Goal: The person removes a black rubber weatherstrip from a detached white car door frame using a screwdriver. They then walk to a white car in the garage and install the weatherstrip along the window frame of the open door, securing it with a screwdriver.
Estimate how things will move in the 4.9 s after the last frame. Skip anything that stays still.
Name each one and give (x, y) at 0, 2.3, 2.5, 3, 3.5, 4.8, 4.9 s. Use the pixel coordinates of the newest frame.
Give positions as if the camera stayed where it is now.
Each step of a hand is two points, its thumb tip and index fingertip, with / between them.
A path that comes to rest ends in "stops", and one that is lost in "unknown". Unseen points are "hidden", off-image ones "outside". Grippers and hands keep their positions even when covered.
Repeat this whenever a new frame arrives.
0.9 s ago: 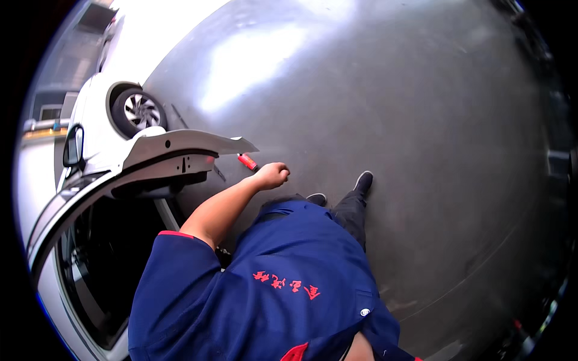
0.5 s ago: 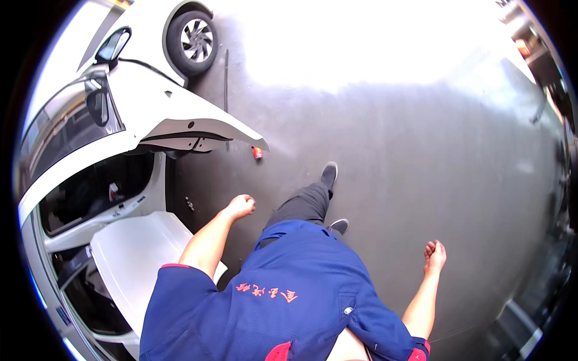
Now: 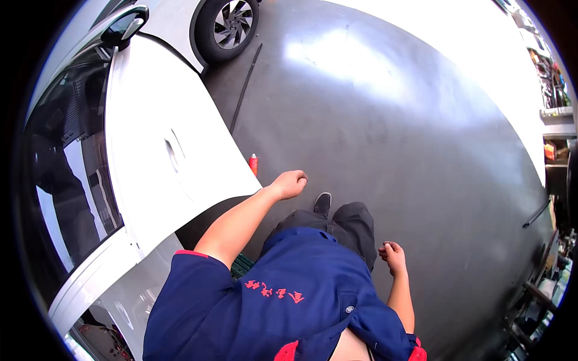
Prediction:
long black trim strip: (242, 95) (284, 74) (296, 67) (376, 194) (342, 288) hidden hidden
left hand: (305, 176)/(306, 176) (304, 106)/(308, 111) (323, 103)/(330, 107) (392, 224)/(398, 227) (370, 285)/(376, 286) (93, 208)/(97, 204) (94, 206)/(96, 202)
right hand: (388, 242)/(385, 241) (373, 67)/(374, 71) (336, 66)/(337, 75) (318, 128)/(328, 138) (322, 279)/(339, 273) (307, 257)/(311, 254) (307, 263)/(312, 260)

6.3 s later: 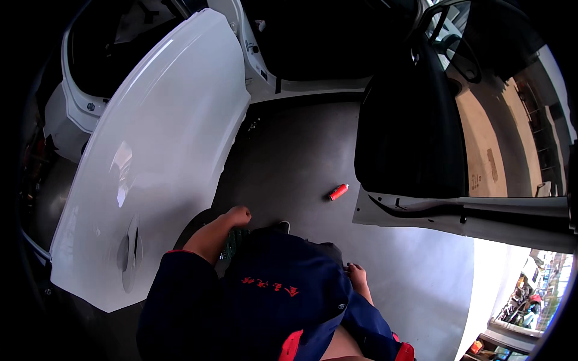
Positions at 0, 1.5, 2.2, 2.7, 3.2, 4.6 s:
long black trim strip: hidden (297, 29) (290, 25) (284, 17) (292, 26) hidden
left hand: (250, 217)/(249, 217) (258, 91)/(261, 93) (284, 17)/(294, 25) (284, 14)/(285, 17) (256, 117)/(257, 126) (299, 177)/(295, 176)
right hand: (350, 264)/(348, 263) (299, 24)/(289, 25) (291, 27)/(286, 30) (289, 22)/(286, 24) (314, 148)/(317, 149) (341, 261)/(339, 260)

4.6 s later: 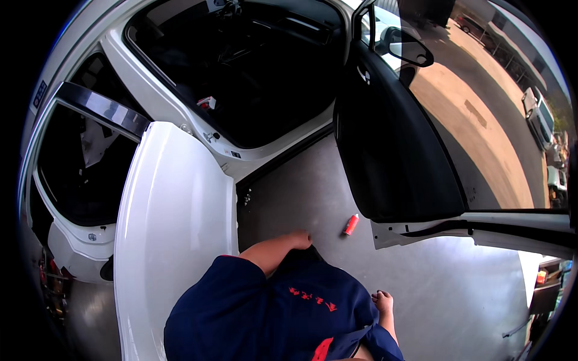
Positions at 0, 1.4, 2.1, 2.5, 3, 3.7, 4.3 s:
left hand: (310, 238)/(306, 238) (386, 281)/(382, 279) (420, 299)/(415, 297) (404, 312)/(397, 309) (490, 295)/(486, 295) (481, 308)/(477, 307) (526, 309)/(524, 308)
right hand: (379, 291)/(377, 290) (345, 353)/(342, 350) outside outside outside (495, 345)/(494, 345) outside

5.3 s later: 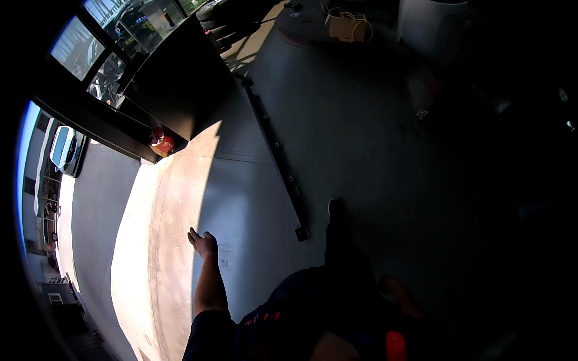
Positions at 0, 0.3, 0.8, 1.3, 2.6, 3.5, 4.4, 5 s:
left hand: (218, 235)/(210, 230) (251, 246)/(253, 250) (233, 120)/(236, 124) (228, 81)/(227, 86) (243, 16)/(243, 19) outside outside outside
right hand: (378, 282)/(381, 281) (378, 178)/(377, 180) (341, 100)/(342, 104) (299, 51)/(301, 54) outside outside outside outside

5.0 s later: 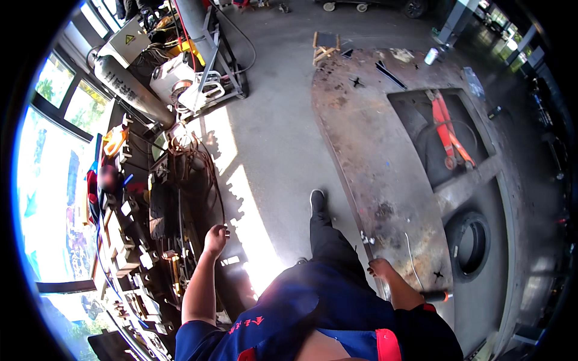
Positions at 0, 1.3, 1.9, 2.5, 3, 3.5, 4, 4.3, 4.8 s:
left hand: (224, 230)/(228, 229) (247, 29)/(248, 32) (236, 11)/(237, 14) (215, 22)/(215, 25) (205, 2)/(205, 4) outside outside outside outside
right hand: (369, 265)/(369, 268) (313, 47)/(315, 49) outside outside outside outside outside outside outside

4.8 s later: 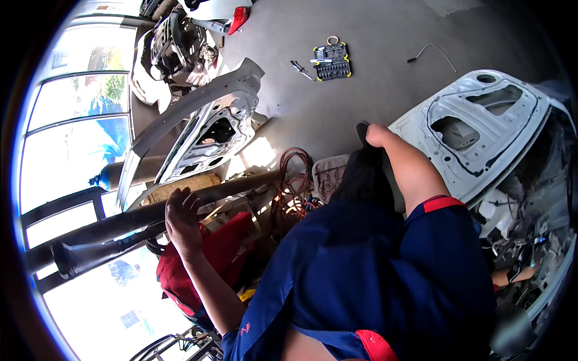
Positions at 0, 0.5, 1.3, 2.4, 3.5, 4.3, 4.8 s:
detached white car door with window frame: (203, 131) (193, 135) (200, 115) (203, 133) (194, 132) stops
left hand: (172, 204)/(181, 189) (154, 183)/(156, 164) (152, 176)/(154, 161) (177, 201)/(177, 195) (163, 153)/(174, 169) (160, 148)/(165, 170) (162, 148)/(167, 170)
right hand: (370, 136)/(371, 137) (394, 94)/(394, 97) (305, 14)/(308, 17) (245, 14)/(248, 14) (151, 161)/(161, 168) (153, 164)/(160, 173) (152, 165)/(155, 171)

